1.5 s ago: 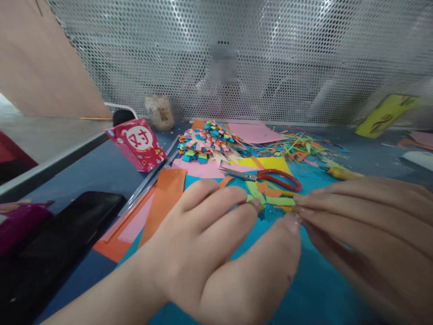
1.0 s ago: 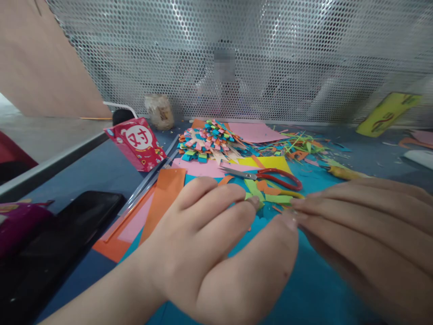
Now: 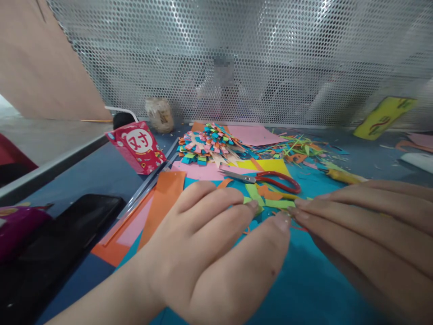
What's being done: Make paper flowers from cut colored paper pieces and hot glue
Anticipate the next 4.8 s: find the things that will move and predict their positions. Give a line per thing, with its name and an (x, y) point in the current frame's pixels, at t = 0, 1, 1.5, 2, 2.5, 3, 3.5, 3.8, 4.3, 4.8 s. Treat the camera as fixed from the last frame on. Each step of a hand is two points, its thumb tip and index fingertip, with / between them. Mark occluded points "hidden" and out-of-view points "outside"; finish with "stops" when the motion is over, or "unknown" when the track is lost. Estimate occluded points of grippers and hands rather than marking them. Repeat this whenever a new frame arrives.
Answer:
paper flower with green and teal center: (269, 210) (268, 212) (269, 211) (269, 212) (269, 212) (267, 212) (268, 213) (267, 213) (261, 203) (266, 198)
left hand: (242, 235)/(267, 227) (237, 226)/(257, 227) (236, 228)/(265, 226) (234, 222)/(260, 224) (227, 226)/(256, 230) (229, 227)/(269, 232) (230, 225)/(259, 232) (232, 224)/(259, 236) (243, 215)/(257, 194) (261, 208)/(234, 174)
right hand: (332, 257)/(296, 229) (319, 257)/(290, 231) (319, 247)/(291, 220) (329, 260)/(292, 232) (307, 228)/(298, 221) (314, 242)/(289, 231) (313, 247)/(284, 231) (308, 248)/(282, 241) (303, 229)/(304, 190) (275, 205)/(277, 213)

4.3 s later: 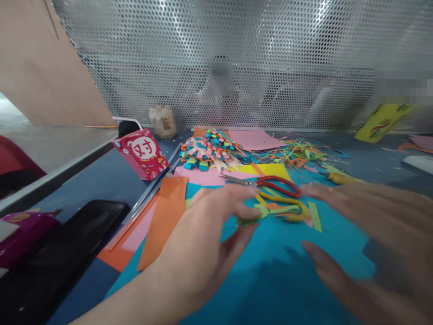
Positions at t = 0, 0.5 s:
left hand: (248, 224)/(261, 204) (266, 216)/(238, 182)
right hand: (308, 239)/(308, 201) (279, 214)/(282, 221)

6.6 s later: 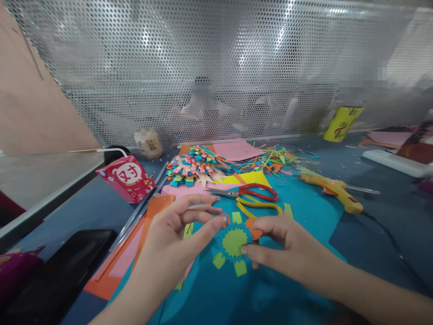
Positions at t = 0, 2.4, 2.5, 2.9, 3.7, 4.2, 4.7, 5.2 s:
paper flower with green and teal center: (235, 242) (250, 262) (250, 261) (248, 258) (233, 234) (231, 237) (231, 238) (259, 181)
left hand: (224, 217)/(216, 203) (237, 268)/(232, 214) (242, 269)/(234, 213) (234, 260)/(232, 214) (221, 208)/(212, 191) (221, 210)/(213, 194) (220, 208)/(209, 190) (230, 238)/(225, 200)

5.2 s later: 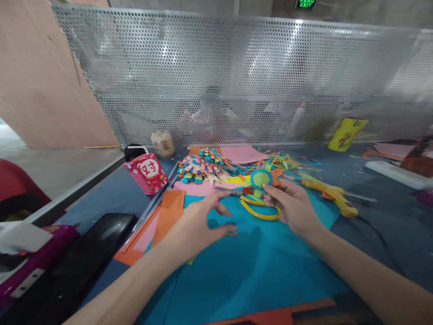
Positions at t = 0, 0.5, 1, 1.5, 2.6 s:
paper flower with green and teal center: (261, 180) (257, 182) (251, 210) (248, 244) (256, 250)
small orange paper loop: (233, 231) (233, 225) (223, 204) hidden (242, 253)
left hand: (235, 224)/(232, 194) (235, 226)/(242, 211) (222, 196)/(217, 184) (240, 241)/(238, 210) (252, 277)/(249, 218)
right hand: (262, 186)/(268, 194) (259, 188)/(266, 196) (252, 215)/(254, 221) (266, 244)/(243, 240) (279, 254)/(255, 246)

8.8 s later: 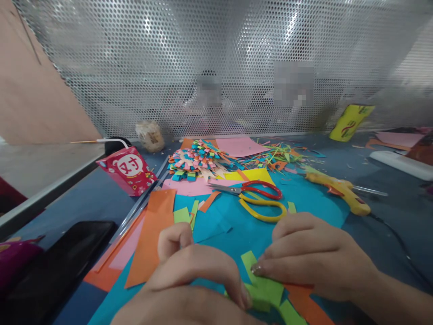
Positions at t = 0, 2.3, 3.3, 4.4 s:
paper flower with green and teal center: (269, 298) (271, 295) (243, 223) (242, 221)
right hand: (282, 276)/(261, 272) (307, 285)/(260, 271) (244, 231)/(256, 242) (242, 230)/(250, 236)

